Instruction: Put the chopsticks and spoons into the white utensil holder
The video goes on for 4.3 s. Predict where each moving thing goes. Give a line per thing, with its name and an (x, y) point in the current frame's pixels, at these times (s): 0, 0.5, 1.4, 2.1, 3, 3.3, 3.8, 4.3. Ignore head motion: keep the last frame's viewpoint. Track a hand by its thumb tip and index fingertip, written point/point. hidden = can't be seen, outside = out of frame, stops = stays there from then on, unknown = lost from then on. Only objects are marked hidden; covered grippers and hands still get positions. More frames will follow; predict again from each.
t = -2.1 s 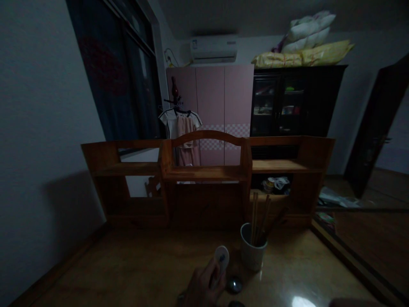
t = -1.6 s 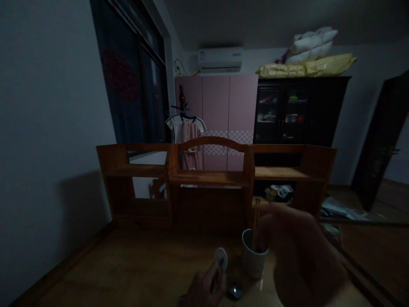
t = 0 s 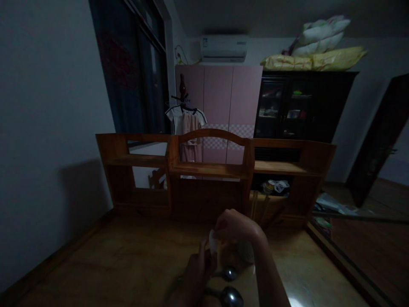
white ceramic spoon: (213, 243) (219, 252) (217, 250) (256, 204) (245, 223) (244, 224) (245, 225) hidden
left hand: (214, 253)/(211, 239) (219, 260)/(225, 245) unknown
right hand: (216, 236)/(216, 238) (222, 236)/(218, 237) (225, 235)/(220, 236) (267, 194)/(263, 192) (250, 219)/(242, 217) (251, 223)/(242, 221) (253, 223)/(244, 222) (254, 216)/(246, 213)

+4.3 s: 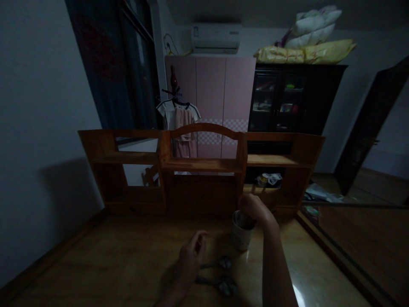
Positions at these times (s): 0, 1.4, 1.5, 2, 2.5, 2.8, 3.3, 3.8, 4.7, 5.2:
smaller metal spoon: (219, 263) (200, 225) (200, 226) (207, 217) (242, 195) (240, 199) (245, 199) (236, 211) (235, 214) (234, 216)
left hand: (206, 239)/(208, 237) (197, 235)/(198, 231) (197, 236)/(198, 231) (204, 243)/(206, 234) (208, 247)/(212, 236) stops
right hand: (247, 208)/(240, 206) (206, 219)/(208, 224) (206, 223)/(207, 226) (210, 198)/(207, 200) (251, 179)/(248, 178) (249, 179)/(245, 182) (254, 179)/(249, 181) (235, 190)/(233, 193) (237, 200)/(232, 203) (230, 204)/(226, 207)

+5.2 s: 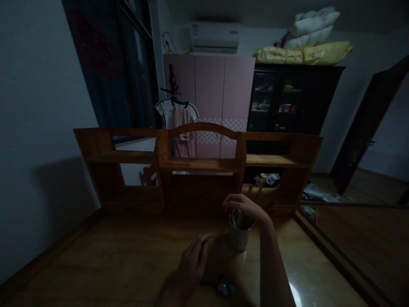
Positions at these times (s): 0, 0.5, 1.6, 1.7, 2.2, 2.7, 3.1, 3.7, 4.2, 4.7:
larger metal spoon: (218, 285) (218, 285) (218, 285) (218, 285) (219, 286) (222, 263) (223, 259) (246, 205) (236, 219) (233, 222)
left hand: (206, 247)/(211, 237) (209, 248)/(214, 239) (220, 271)/(224, 265) (220, 273)/(224, 269) outside/(217, 279) (216, 272)/(224, 265) (213, 268)/(226, 251) (205, 245)/(211, 236) stops
right hand: (228, 204)/(224, 206) (229, 203)/(231, 208) (251, 222)/(254, 232) (250, 222)/(251, 227) (251, 230)/(251, 228) (273, 236)/(269, 229) (228, 267)/(227, 254) (255, 194)/(256, 195) (233, 205)/(236, 208) (230, 212)/(233, 215)

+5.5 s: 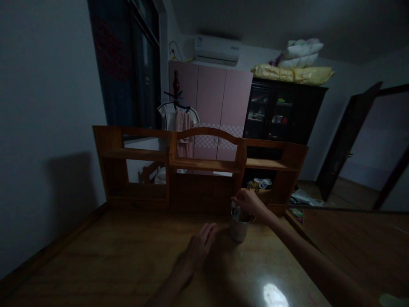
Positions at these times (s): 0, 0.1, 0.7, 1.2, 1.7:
right hand: (234, 198)/(238, 201) (235, 197)/(238, 199) (234, 192)/(239, 195) (236, 196)/(241, 200) (234, 208)/(237, 210)

